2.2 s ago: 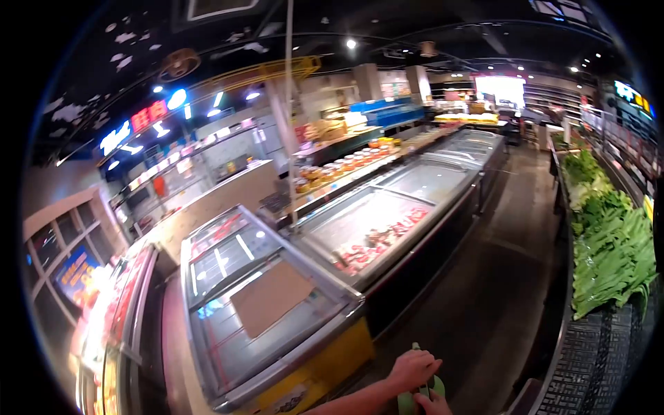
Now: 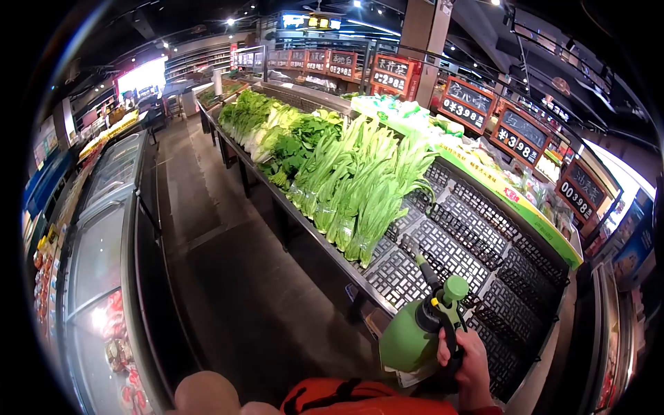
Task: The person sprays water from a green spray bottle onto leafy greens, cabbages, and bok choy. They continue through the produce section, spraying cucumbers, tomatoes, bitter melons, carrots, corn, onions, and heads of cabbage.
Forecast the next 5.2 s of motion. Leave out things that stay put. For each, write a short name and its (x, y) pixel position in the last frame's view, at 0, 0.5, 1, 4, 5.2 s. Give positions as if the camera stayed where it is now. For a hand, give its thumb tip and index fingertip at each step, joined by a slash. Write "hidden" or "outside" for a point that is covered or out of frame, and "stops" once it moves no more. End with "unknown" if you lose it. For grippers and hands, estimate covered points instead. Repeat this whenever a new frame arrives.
green pump spray bottle: hidden hidden (369, 309) hidden (183, 137)

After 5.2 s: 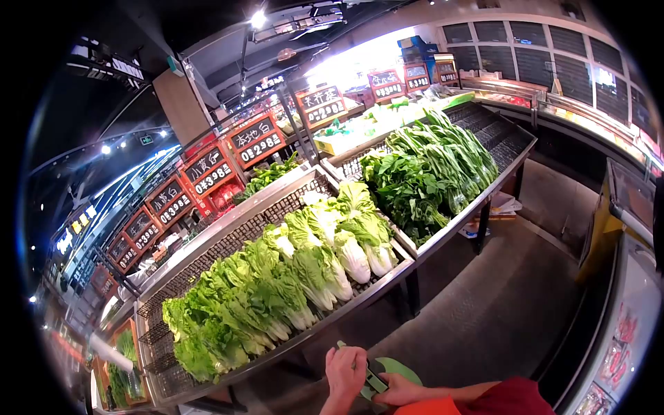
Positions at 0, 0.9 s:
green pump spray bottle: (386, 378) (376, 359)
left hand: (358, 351)/(359, 354) (354, 337)/(346, 323)
right hand: (370, 399)/(367, 390) (377, 363)/(376, 360)

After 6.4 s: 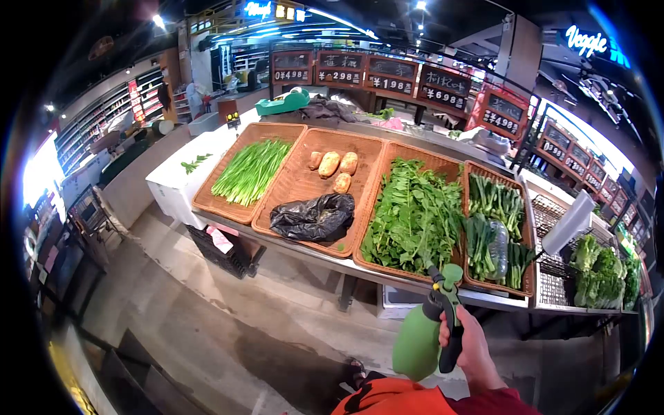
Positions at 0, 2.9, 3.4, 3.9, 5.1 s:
green pump spray bottle: (425, 332) (115, 184) (119, 177) (127, 160) (115, 161)
left hand: (281, 412)/(282, 412) (113, 279)/(114, 281) (121, 168)/(121, 167) (126, 140)/(125, 143) (96, 166)/(94, 165)
right hand: (460, 304)/(442, 318) (117, 179)/(118, 179) (121, 179)/(123, 180) (130, 172)/(133, 171) (116, 161)/(116, 161)

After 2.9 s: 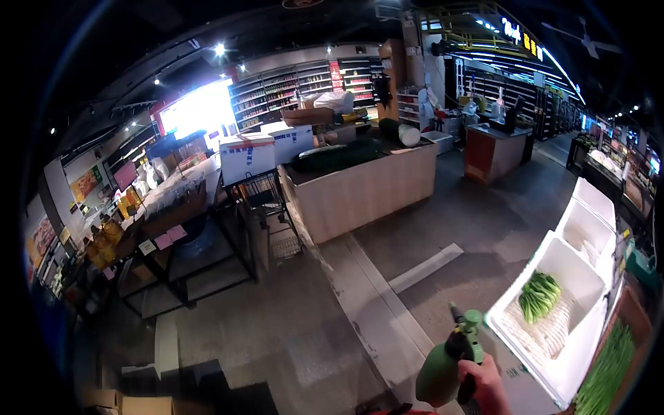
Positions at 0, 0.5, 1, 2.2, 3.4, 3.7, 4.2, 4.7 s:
green pump spray bottle: (446, 365) (402, 267) (409, 213) (340, 166) (302, 162) (301, 160) (295, 156) (295, 154)
white foam box lid with orange tape: (247, 140) (247, 140) (247, 140) (247, 140) (245, 133) (246, 125) (243, 135) (246, 142)
left hand: (300, 407)/(301, 406) (408, 243)/(406, 238) (416, 168)/(410, 172) (298, 156)/(295, 153) (229, 136)/(221, 136) (231, 119)/(224, 118) (220, 136)/(218, 134) (218, 149)/(218, 148)
right hand: (459, 355)/(460, 355) (407, 277)/(407, 274) (408, 240)/(408, 234) (344, 167)/(344, 168) (303, 161)/(307, 162) (303, 159)/(306, 159) (297, 153)/(300, 155) (295, 154)/(299, 154)

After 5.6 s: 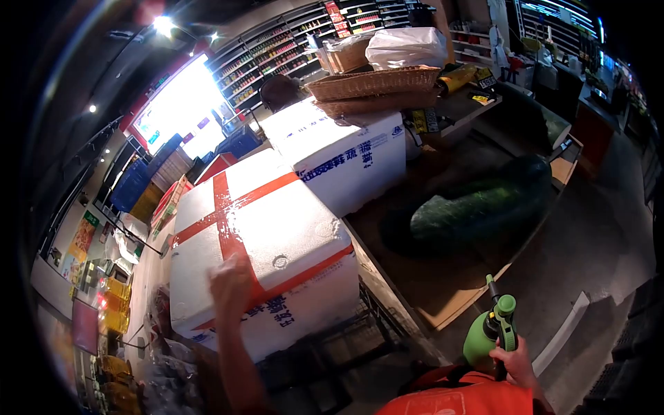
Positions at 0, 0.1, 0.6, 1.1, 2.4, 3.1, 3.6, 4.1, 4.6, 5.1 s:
green pump spray bottle: (488, 336) (499, 336) (582, 321) (618, 313) hidden hidden hidden hidden hidden hidden
left hand: (235, 262)/(224, 253) (254, 260)/(248, 254) (399, 263)/(398, 255) (549, 312)/(545, 308) unknown
right hand: (492, 352)/(499, 344) (506, 351)/(512, 345) (589, 330)/(592, 330) (621, 321)/(622, 319) unknown

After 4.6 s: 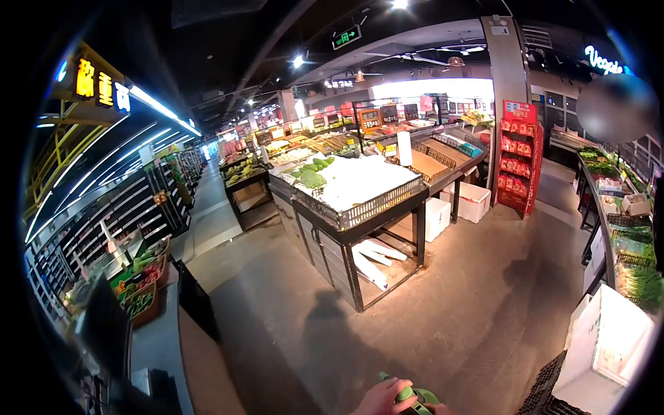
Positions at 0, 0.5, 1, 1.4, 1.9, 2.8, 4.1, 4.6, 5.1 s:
green pump spray bottle: (417, 403) (430, 321) (433, 263) (385, 206) (367, 176) (365, 171) (406, 169) (474, 185) (464, 181)

